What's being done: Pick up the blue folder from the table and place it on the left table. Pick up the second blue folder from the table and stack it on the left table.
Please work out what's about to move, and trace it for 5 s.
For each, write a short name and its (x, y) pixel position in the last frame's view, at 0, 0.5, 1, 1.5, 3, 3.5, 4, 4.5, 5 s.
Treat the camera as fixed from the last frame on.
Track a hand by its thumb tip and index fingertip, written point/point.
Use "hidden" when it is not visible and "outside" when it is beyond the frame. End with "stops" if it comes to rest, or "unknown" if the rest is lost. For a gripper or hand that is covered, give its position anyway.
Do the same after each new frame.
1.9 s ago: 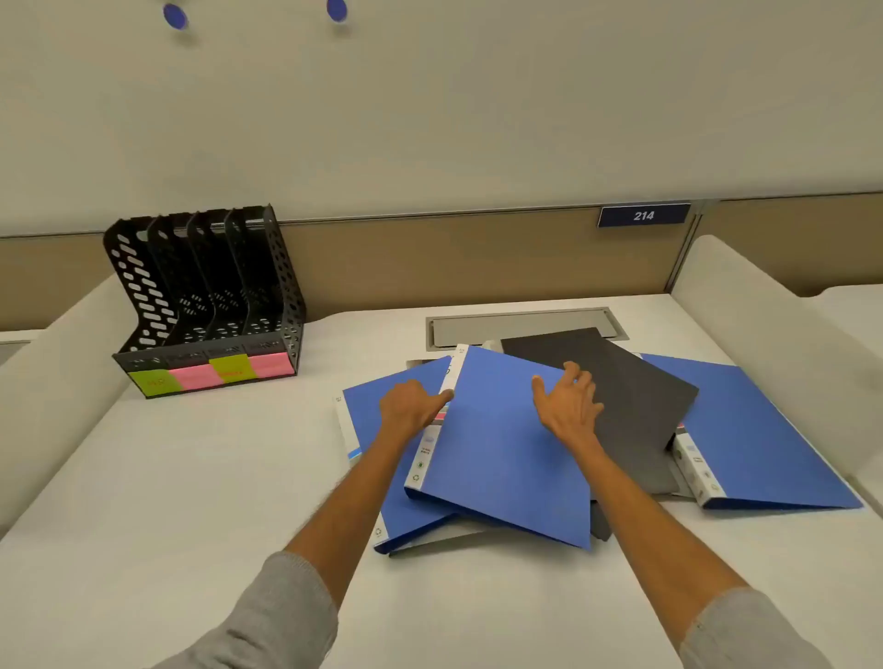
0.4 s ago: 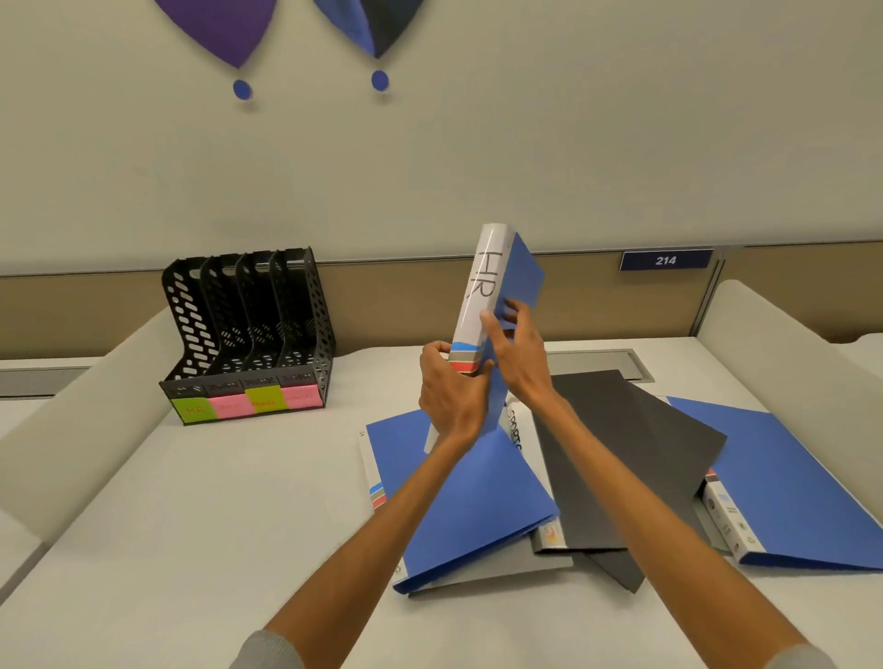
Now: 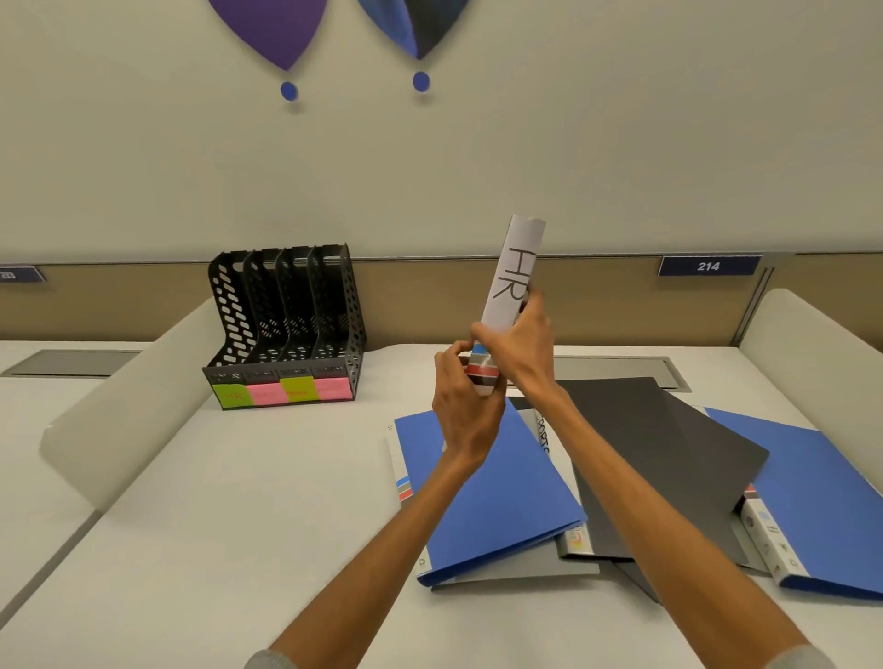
blue HR folder: (508, 303) (415, 323) (285, 347) (219, 426) (196, 487) stops
blue HR folder: (486, 490) (486, 490) (486, 490) (486, 490) (486, 490) (486, 490) (469, 482) (468, 448) (481, 388)
left hand: (506, 371)/(468, 347) (414, 410)/(387, 392) (244, 410)/(234, 409) (147, 476)/(144, 475) (202, 478)/(193, 466) (359, 467)/(333, 460) (428, 495)/(420, 504) (445, 453)/(428, 462) (489, 363)/(462, 364)
right hand: (471, 325)/(515, 285) (387, 323)/(432, 282) (311, 393)/(357, 373) (245, 472)/(291, 445) (289, 478)/(324, 462) (436, 461)/(477, 444) (492, 480)/(539, 457) (504, 458)/(538, 454) (507, 427)/(503, 446)

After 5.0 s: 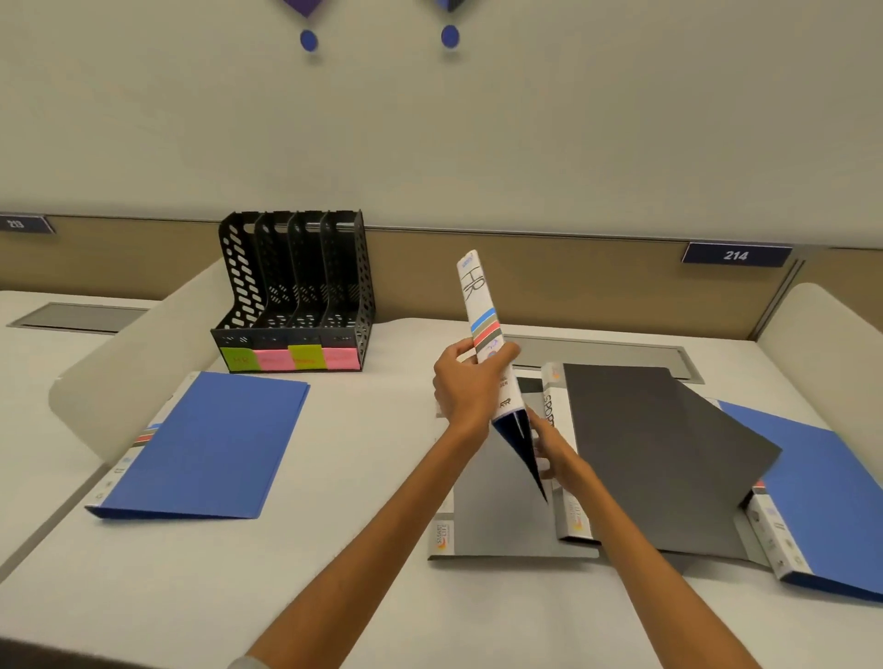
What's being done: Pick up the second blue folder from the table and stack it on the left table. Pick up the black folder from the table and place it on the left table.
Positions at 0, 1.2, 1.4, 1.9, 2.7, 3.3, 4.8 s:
blue HR folder: (497, 366) (372, 367) (319, 372) (220, 414) (225, 434) stops
left hand: (509, 340)/(480, 340) (294, 355)/(298, 359) (230, 375)/(235, 377) (121, 417)/(123, 414) (129, 432)/(125, 428) (159, 410)/(158, 403) (568, 475)/(541, 461)
right hand: (519, 407)/(513, 426) (405, 382)/(425, 386) (347, 384)/(378, 384) (245, 416)/(283, 413) (238, 447)/(285, 429) (272, 437)/(309, 422) (632, 480)/(678, 476)

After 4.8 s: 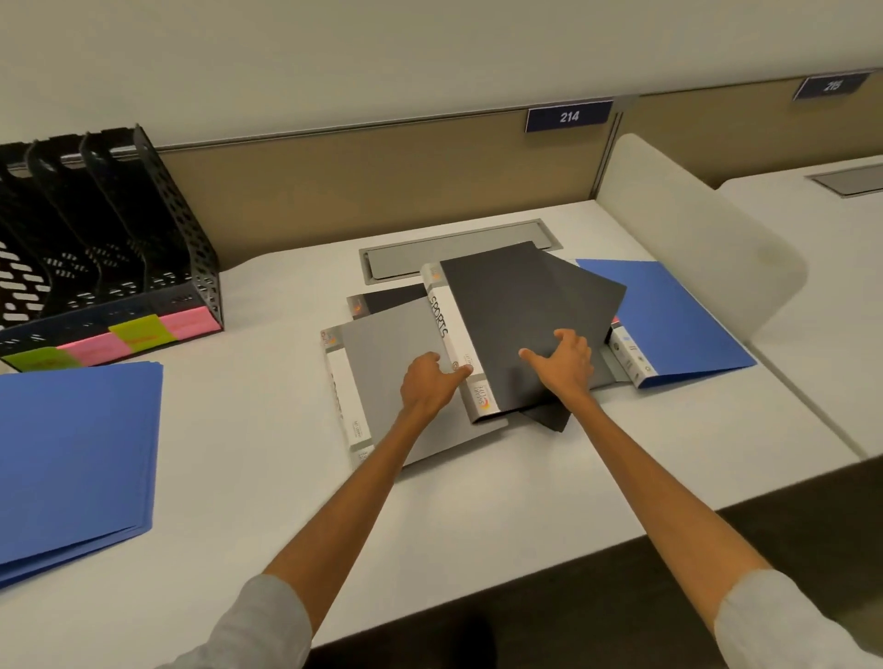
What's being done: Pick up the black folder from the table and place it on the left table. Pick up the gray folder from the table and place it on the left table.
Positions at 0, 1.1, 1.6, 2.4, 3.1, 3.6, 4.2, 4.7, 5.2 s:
black SPORTS folder: (508, 328) (505, 314) (496, 242) (474, 214) (251, 335) (199, 405) (186, 423) stops
left hand: (468, 366)/(442, 361) (470, 323)/(458, 318) (495, 259)/(484, 243) (490, 249)/(462, 214) (172, 392)/(170, 373) (147, 453)/(146, 442) (161, 464)/(156, 469) (228, 412)/(225, 410) (362, 421)/(338, 429)
right hand: (522, 351)/(558, 335) (533, 333)/(585, 318) (522, 289)/(541, 296) (482, 273)/(478, 278) (289, 351)/(347, 333) (254, 414)/(306, 387) (270, 430)/(312, 397) (315, 386)/(333, 369) (426, 396)/(470, 376)

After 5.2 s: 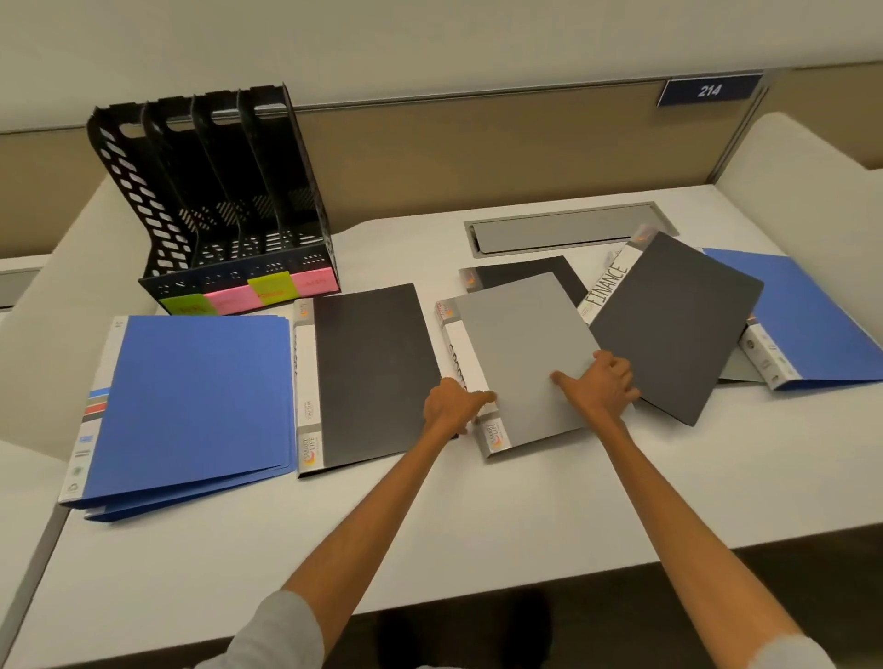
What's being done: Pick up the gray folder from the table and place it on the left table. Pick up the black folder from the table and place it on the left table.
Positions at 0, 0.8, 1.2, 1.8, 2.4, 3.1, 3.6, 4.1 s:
gray SPORTS folder: (527, 361) (514, 274) (490, 221) (418, 273) (367, 354) (368, 372) (361, 378) (361, 378)
left hand: (494, 394)/(464, 399) (517, 298)/(492, 275) (508, 259)/(490, 222) (375, 325)/(362, 308) (301, 403)/(295, 402) (306, 418)/(292, 420) (403, 384)/(384, 364) (556, 390)/(511, 387)
right hand: (553, 376)/(597, 360) (539, 314)/(547, 320) (512, 281)/(494, 295) (452, 308)/(484, 301) (388, 369)/(434, 350) (390, 389)/(439, 370) (476, 361)/(505, 351) (591, 369)/(615, 350)

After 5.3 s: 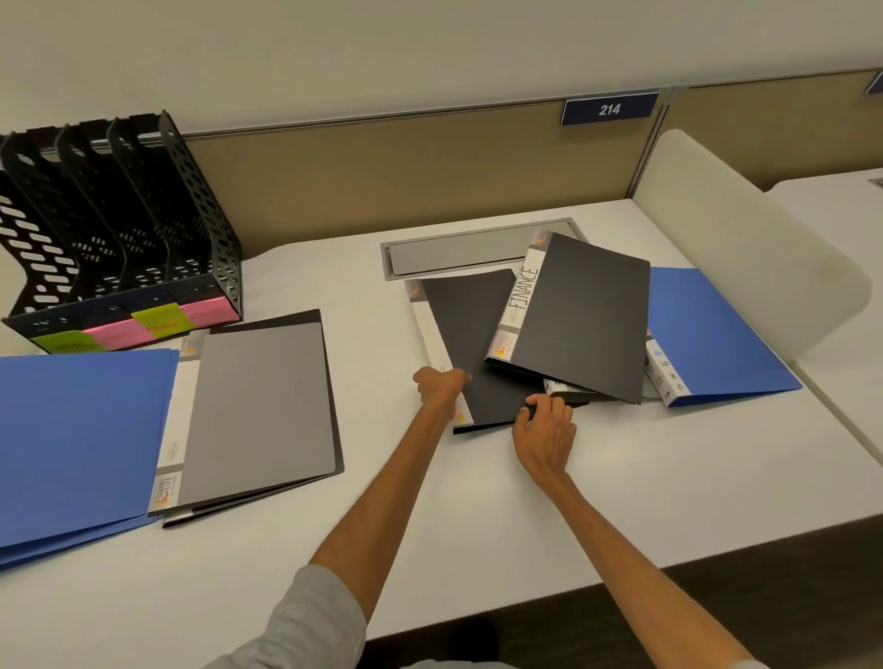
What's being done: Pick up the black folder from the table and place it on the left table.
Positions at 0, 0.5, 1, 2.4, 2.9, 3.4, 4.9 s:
black FINANCE folder: (472, 345) (459, 295) (423, 238) (355, 380) (337, 383) (398, 446) (398, 446)
black FINANCE folder: (577, 317) (577, 317) (577, 317) (577, 317) (577, 317) (577, 317) (611, 231)
left hand: (469, 381)/(437, 380) (470, 324)/(446, 310) (451, 289)/(419, 270) (317, 427)/(298, 422) (313, 422)/(283, 402) (379, 394)/(364, 380) (582, 272)/(565, 260)
right hand: (528, 412)/(529, 404) (503, 378)/(519, 386) (451, 352)/(436, 370) (411, 418)/(453, 411) (407, 417)/(440, 408) (477, 388)/(497, 384) (626, 294)/(645, 297)

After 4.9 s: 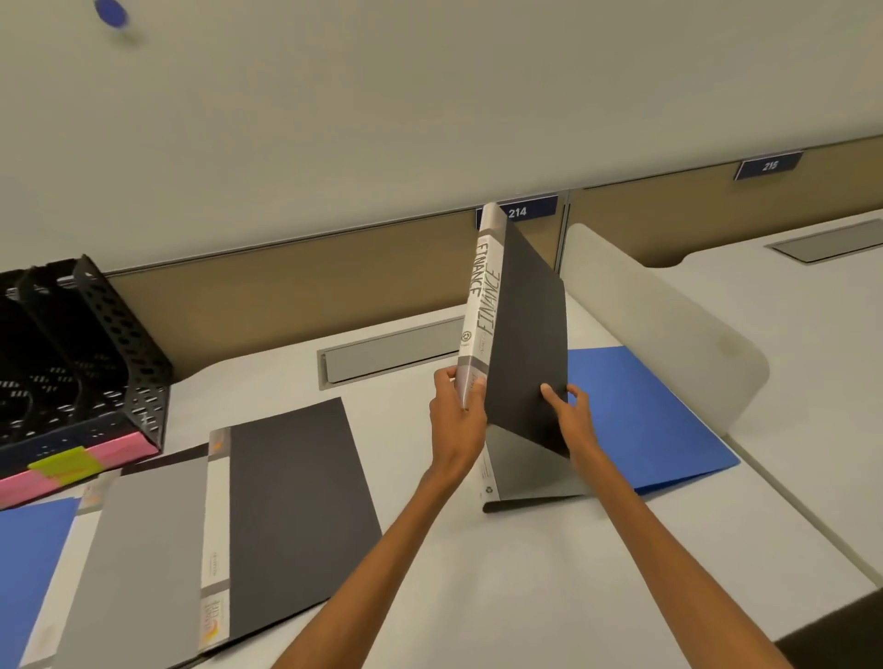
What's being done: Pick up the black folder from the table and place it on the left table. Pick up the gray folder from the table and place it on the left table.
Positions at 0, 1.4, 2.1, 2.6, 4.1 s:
black FINANCE folder: (515, 331) (302, 467) (288, 497) stops
gray ADMIN folder: (527, 472) (527, 472) (527, 472) (527, 472) (518, 423)
left hand: (483, 380)/(466, 369) (228, 548)/(222, 549) (202, 592)/(196, 586) (285, 520)/(277, 509) (527, 457)/(480, 455)
right hand: (543, 388)/(566, 386) (344, 482)/(383, 457) (333, 522)/(375, 489) (393, 463)/(403, 453) (556, 450)/(563, 426)

